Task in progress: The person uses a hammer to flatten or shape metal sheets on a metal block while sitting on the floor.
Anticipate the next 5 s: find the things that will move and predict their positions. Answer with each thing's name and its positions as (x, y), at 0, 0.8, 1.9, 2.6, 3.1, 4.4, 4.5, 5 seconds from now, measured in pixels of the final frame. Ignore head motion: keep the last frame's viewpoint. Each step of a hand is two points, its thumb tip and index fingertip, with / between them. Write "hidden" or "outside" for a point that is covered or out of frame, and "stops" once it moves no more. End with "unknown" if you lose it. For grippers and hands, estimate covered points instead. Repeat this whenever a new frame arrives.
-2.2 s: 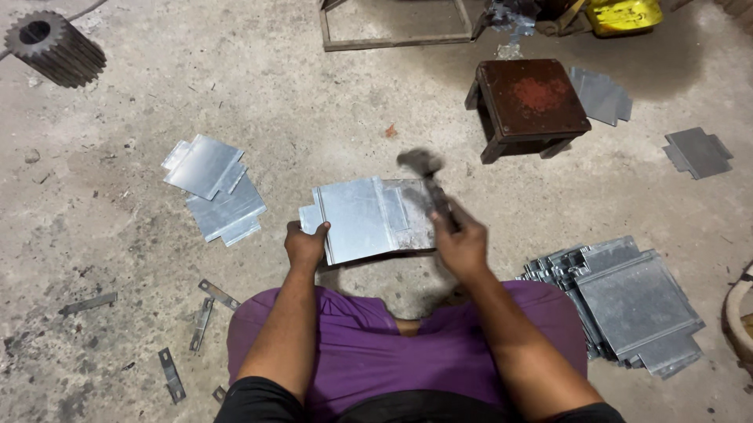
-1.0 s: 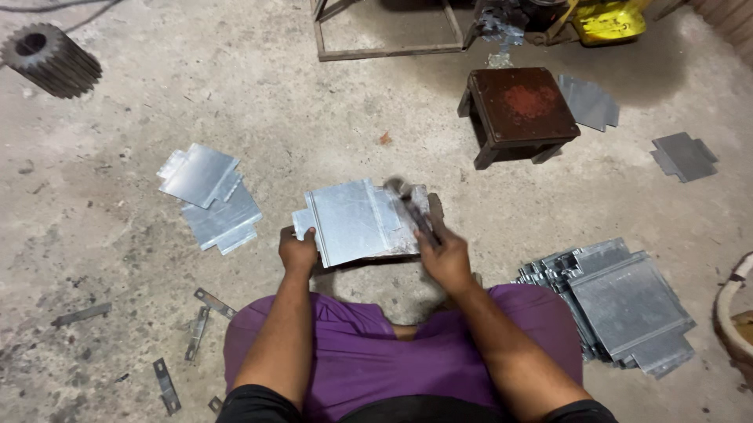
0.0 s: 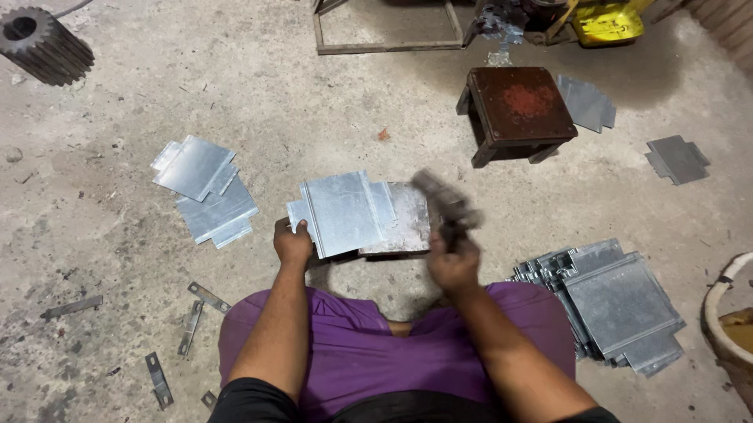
ball-peen hammer: (451, 223) (406, 246) (449, 246) (448, 245) (449, 246) (624, 229) (634, 247) (438, 169)
notched galvanized metal sheet: (340, 213) (341, 212) (386, 214) (370, 236) (368, 234) (361, 237) stops
left hand: (302, 222)/(292, 221) (304, 221)/(292, 220) (392, 194)/(400, 196) (386, 216)/(381, 194) (299, 241)/(321, 214) (332, 238)/(299, 217) stops
right hand: (433, 237)/(433, 234) (411, 265)/(412, 257) (440, 245)/(439, 253) (439, 244)/(437, 248) (440, 246)/(439, 251) (543, 218)/(559, 201) (528, 216)/(553, 196) (441, 199)/(457, 177)

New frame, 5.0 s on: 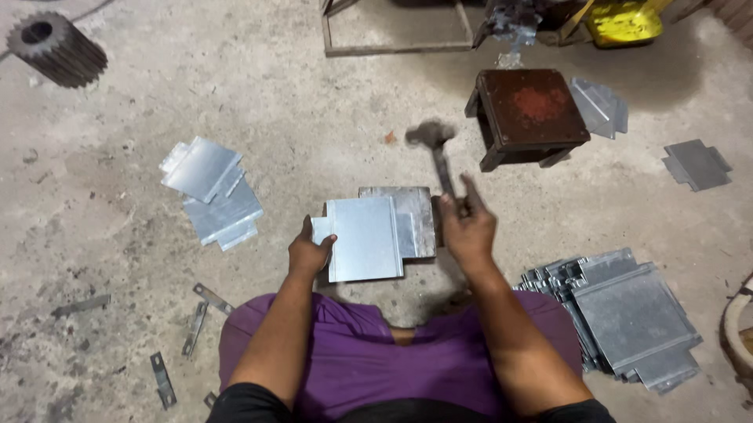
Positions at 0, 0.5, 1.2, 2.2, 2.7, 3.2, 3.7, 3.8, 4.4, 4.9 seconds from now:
ball-peen hammer: (442, 168) (414, 204) (427, 183) (491, 184) (484, 146) (424, 182) (417, 222) (418, 200) (423, 205) (425, 212)
left hand: (335, 235)/(304, 213) (334, 235)/(303, 216) (337, 240)/(302, 213) (340, 237)/(309, 215) (342, 236)/(312, 216) (348, 241)/(316, 218) (353, 243)/(315, 216) (352, 241)/(313, 215) (347, 236)/(310, 212) (346, 235)/(310, 212)
right hand: (445, 199)/(462, 177) (420, 219)/(429, 200) (430, 213)/(438, 192) (458, 199)/(466, 188) (468, 188)/(474, 175) (434, 213)/(445, 192) (429, 239)/(434, 220) (430, 223)/(438, 199) (431, 230)/(438, 209) (429, 237)/(431, 217)

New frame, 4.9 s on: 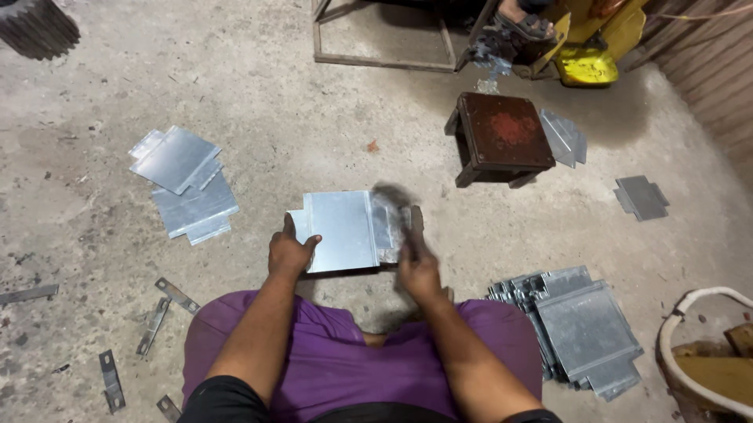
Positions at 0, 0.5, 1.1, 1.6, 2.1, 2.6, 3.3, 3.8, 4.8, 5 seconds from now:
ball-peen hammer: (402, 223) (508, 197) (525, 180) (449, 173) (406, 218) (406, 235) (390, 243) (493, 218) (417, 197) (509, 181)
right hand: (404, 248)/(407, 228) (466, 216)/(477, 203) (480, 211)/(501, 189) (443, 207)/(457, 185) (413, 242)/(424, 224) (405, 260)/(410, 236) (405, 260)/(410, 242) (450, 229)/(460, 217) (421, 228)/(434, 206) (475, 217)/(498, 190)

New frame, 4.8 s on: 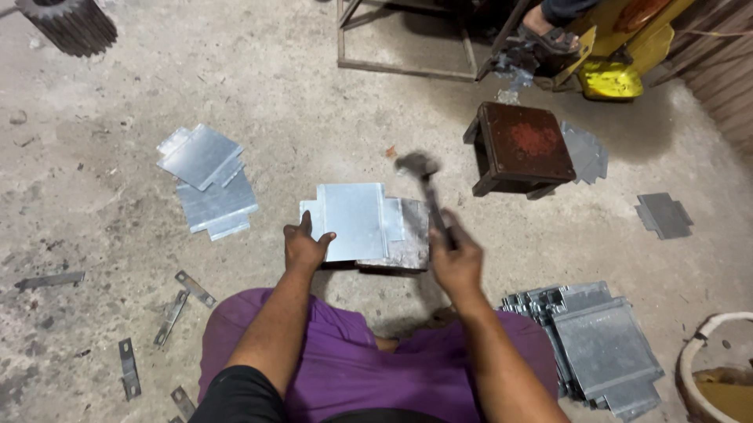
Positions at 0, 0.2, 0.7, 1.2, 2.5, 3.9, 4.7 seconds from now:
ball-peen hammer: (431, 197) (525, 184) (444, 187) (402, 241) (400, 249) (407, 229) (447, 202)
notched galvanized metal sheet: (352, 221) (349, 221) (349, 222) (344, 222) (339, 218) stops
left hand: (334, 236)/(304, 212) (333, 235)/(303, 213) (332, 236)/(303, 214) (326, 237)/(298, 216) (321, 234)/(290, 214) stops
right hand: (433, 228)/(447, 207) (488, 219)/(513, 193) (443, 224)/(454, 205) (408, 266)/(416, 247) (407, 271)/(414, 255) (414, 257)/(420, 240) (443, 242)/(448, 221)

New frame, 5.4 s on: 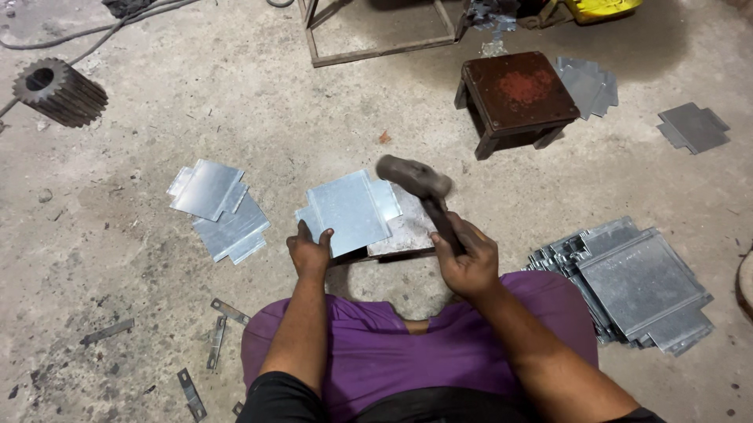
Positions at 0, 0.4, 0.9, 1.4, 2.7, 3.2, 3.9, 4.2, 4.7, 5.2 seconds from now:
ball-peen hammer: (435, 209) (417, 239) (442, 243) (467, 240) (408, 201) (403, 217) (409, 210) (478, 166) (442, 163) (409, 218)
notched galvanized metal sheet: (348, 213) (345, 213) (350, 207) (378, 226) (365, 247) stops
left hand: (331, 232)/(300, 222) (328, 234)/(292, 223) (319, 224)/(322, 221) (318, 239)/(316, 215) (343, 251)/(302, 231) (341, 247)/(309, 240) (341, 246)/(307, 243) stops
right hand: (438, 239)/(442, 222) (433, 266)/(433, 255) (444, 257)/(445, 265) (459, 249)/(457, 254) (426, 232)/(431, 205) (419, 236)/(417, 218) (424, 234)/(424, 211) (453, 196)/(466, 178) (440, 200)/(456, 171) (408, 232)/(417, 216)

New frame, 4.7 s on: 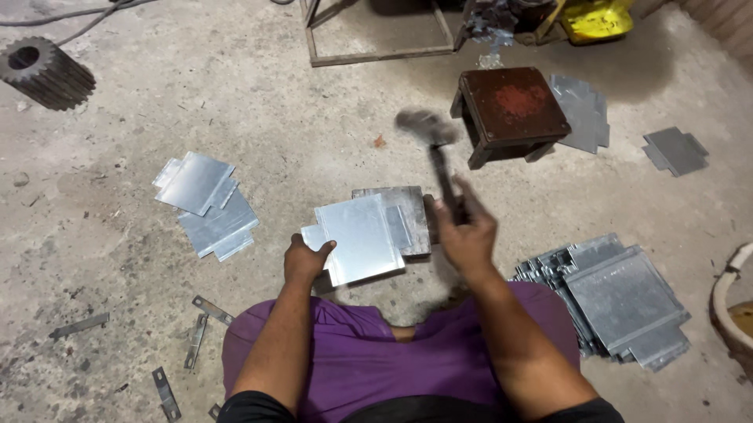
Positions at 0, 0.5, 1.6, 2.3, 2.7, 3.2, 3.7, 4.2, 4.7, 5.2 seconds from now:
ball-peen hammer: (440, 165) (403, 218) (432, 210) (421, 217) (454, 171) (416, 199) (404, 231) (444, 221) (463, 184) (422, 190)
right hand: (437, 202)/(454, 173) (402, 233)/(411, 216) (421, 227)/(421, 216) (417, 234)/(424, 212) (445, 202)/(448, 187) (420, 218)/(426, 199) (409, 244)/(414, 231) (430, 224)/(431, 222) (455, 211)/(451, 201) (432, 209)/(430, 197)

